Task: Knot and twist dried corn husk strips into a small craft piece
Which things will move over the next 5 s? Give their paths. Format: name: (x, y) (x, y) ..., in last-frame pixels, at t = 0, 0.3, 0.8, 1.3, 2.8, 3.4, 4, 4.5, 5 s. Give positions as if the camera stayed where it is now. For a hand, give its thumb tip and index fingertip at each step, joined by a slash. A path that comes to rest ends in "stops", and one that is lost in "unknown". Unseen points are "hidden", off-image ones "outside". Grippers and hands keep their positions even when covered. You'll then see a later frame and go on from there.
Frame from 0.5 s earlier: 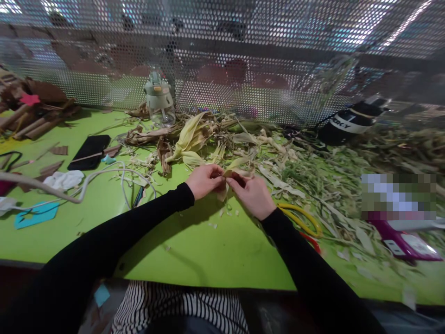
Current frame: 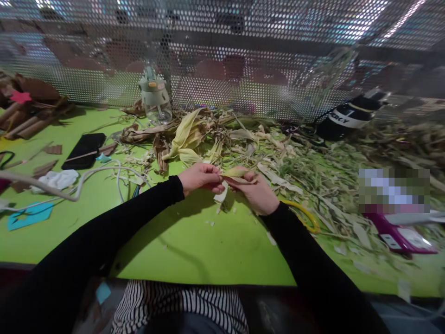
pale corn husk craft piece: (222, 186) (223, 183) (231, 174) (217, 153) (218, 168) (215, 160) (224, 194) (219, 166) (217, 163)
left hand: (224, 179)/(220, 178) (224, 177)/(222, 176) (227, 169)/(226, 171) (216, 152)/(216, 154) (218, 160)/(222, 164) (209, 151)/(211, 154) (232, 182)/(228, 187) (220, 159)/(222, 165) (226, 166)/(226, 169)
right hand: (224, 177)/(229, 183) (223, 175)/(226, 179) (242, 169)/(244, 168) (250, 164)/(251, 167) (220, 180)/(227, 182) (223, 175)/(219, 182) (255, 157)/(248, 170) (229, 169)/(227, 184) (220, 179)/(218, 190)

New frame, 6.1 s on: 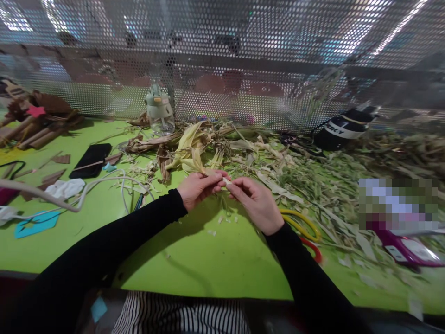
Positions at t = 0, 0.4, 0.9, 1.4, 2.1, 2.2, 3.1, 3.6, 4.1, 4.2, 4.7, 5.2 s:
pale corn husk craft piece: (220, 178) (221, 180) (219, 185) (219, 171) (221, 185) (221, 186) (229, 176) (227, 195) (227, 211) (227, 212) (231, 198) (237, 201)
scissors with red and yellow handles: (292, 227) (292, 227) (292, 227) (292, 227) (292, 227) (292, 227) (292, 227) (292, 227) (292, 227) (292, 227) (292, 227) (280, 227)
left hand: (220, 175)/(226, 174) (218, 174)/(224, 172) (227, 177)/(228, 178) (227, 179)/(230, 177) (224, 176)/(226, 176) (225, 175)/(226, 176) (235, 190)/(237, 195) (227, 197)/(234, 200) (229, 206)/(225, 217) (234, 208)/(226, 219) (234, 197)/(229, 206) (238, 201)/(237, 209)
right hand: (228, 185)/(226, 189) (231, 183)/(229, 186) (224, 187)/(225, 190) (228, 186)/(227, 189) (231, 181)/(222, 195) (234, 179)/(224, 194) (235, 180)/(237, 189) (234, 194)/(237, 202) (233, 207)/(237, 213) (234, 206)/(239, 213) (267, 178)/(264, 186) (309, 246)/(292, 225)

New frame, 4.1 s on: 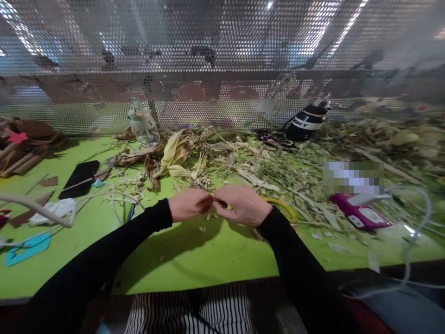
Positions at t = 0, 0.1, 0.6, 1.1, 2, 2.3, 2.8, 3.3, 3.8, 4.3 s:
pale corn husk craft piece: (212, 206) (212, 207) (213, 194) (219, 195) (210, 188) (212, 189) (213, 191) (216, 189) (214, 180) (202, 177)
scissors with red and yellow handles: (278, 208) (278, 208) (278, 208) (261, 214) (244, 208) (246, 213) (246, 216) (267, 206) (277, 206) (277, 206)
left hand: (214, 202)/(211, 212) (217, 203)/(212, 213) (216, 192)/(213, 201) (219, 195)/(219, 203) (212, 184)/(217, 190) (216, 187)/(221, 194) (215, 189)/(219, 195) (217, 184)/(218, 191) (216, 190)/(217, 177) (207, 168)/(214, 172)
right hand: (217, 202)/(221, 207) (218, 201)/(223, 207) (238, 172)/(239, 180) (287, 227)/(272, 211) (235, 219)/(241, 201) (235, 222)/(246, 212) (233, 223)/(248, 219) (267, 207)/(271, 200) (216, 180)/(219, 187) (216, 179)/(217, 187)

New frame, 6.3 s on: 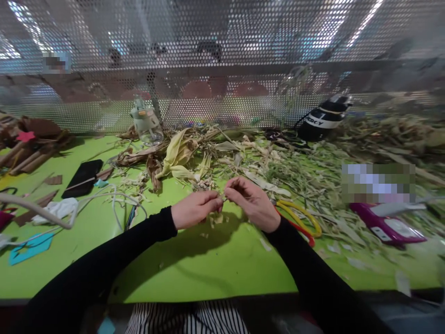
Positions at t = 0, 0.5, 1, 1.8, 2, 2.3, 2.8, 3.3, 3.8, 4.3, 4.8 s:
pale corn husk craft piece: (220, 206) (211, 202) (222, 206) (214, 191) (215, 194) (211, 221) (212, 217) (216, 217) (217, 210) (212, 200) (217, 214)
left hand: (224, 199)/(218, 211) (215, 183)/(212, 196) (230, 200)/(223, 214) (217, 199)/(214, 202) (218, 195)/(213, 202) (220, 189)/(218, 204) (224, 198)/(221, 207) (225, 199)/(222, 204) (221, 187)/(219, 194) (217, 184)/(216, 190) (224, 200)/(224, 205)
right hand: (226, 188)/(226, 191) (228, 185)/(223, 176) (225, 194)/(224, 197) (220, 195)/(213, 184) (224, 193)/(217, 192) (223, 195)/(219, 196) (222, 196)/(222, 197) (222, 194)/(220, 195) (240, 173)/(240, 182) (225, 187)/(223, 191) (225, 192)/(222, 194)

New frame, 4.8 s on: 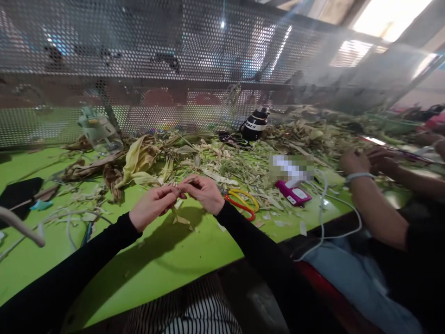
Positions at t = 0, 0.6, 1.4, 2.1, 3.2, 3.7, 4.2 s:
pale corn husk craft piece: (177, 206) (161, 195) (151, 188) (168, 200) (187, 182) (175, 182) (166, 176)
thin green husk strip: hidden hidden (189, 134) (177, 136) (205, 162) (190, 168) (186, 163)
left hand: (182, 193)/(183, 197) (162, 173)/(168, 176) (154, 164)/(161, 169) (163, 172)/(169, 179) (188, 155)/(191, 162) (177, 157)/(178, 164) (166, 157)/(167, 162)
right hand: (180, 185)/(180, 188) (233, 165)/(244, 167) (201, 127)/(198, 133) (196, 136)/(193, 131) (215, 160)/(213, 162) (191, 167)/(191, 170) (193, 162)/(190, 162)

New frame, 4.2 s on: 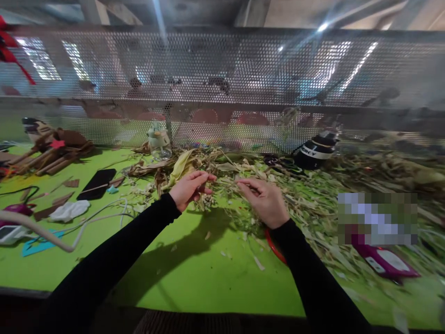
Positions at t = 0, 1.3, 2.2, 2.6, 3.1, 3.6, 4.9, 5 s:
pale corn husk craft piece: (208, 192) (223, 205) (233, 213) (221, 199) (228, 215) (224, 198) (221, 207) (220, 204)
thin green husk strip: (229, 184) (226, 201) (237, 210) (225, 197) (235, 218) (229, 192) (230, 219) (229, 217)
left hand: (212, 175)/(212, 179) (223, 197)/(222, 204) (230, 206)/(233, 215) (220, 189)/(220, 198) (225, 208)/(225, 213) (223, 190)/(224, 192) (223, 198)/(220, 201) (223, 206)/(220, 209)
right hand: (237, 185)/(233, 184) (228, 198)/(228, 202) (231, 200)/(234, 206) (224, 198)/(224, 201) (225, 201)/(229, 207) (223, 195)/(223, 203) (225, 197)/(225, 207) (225, 198)/(225, 206)

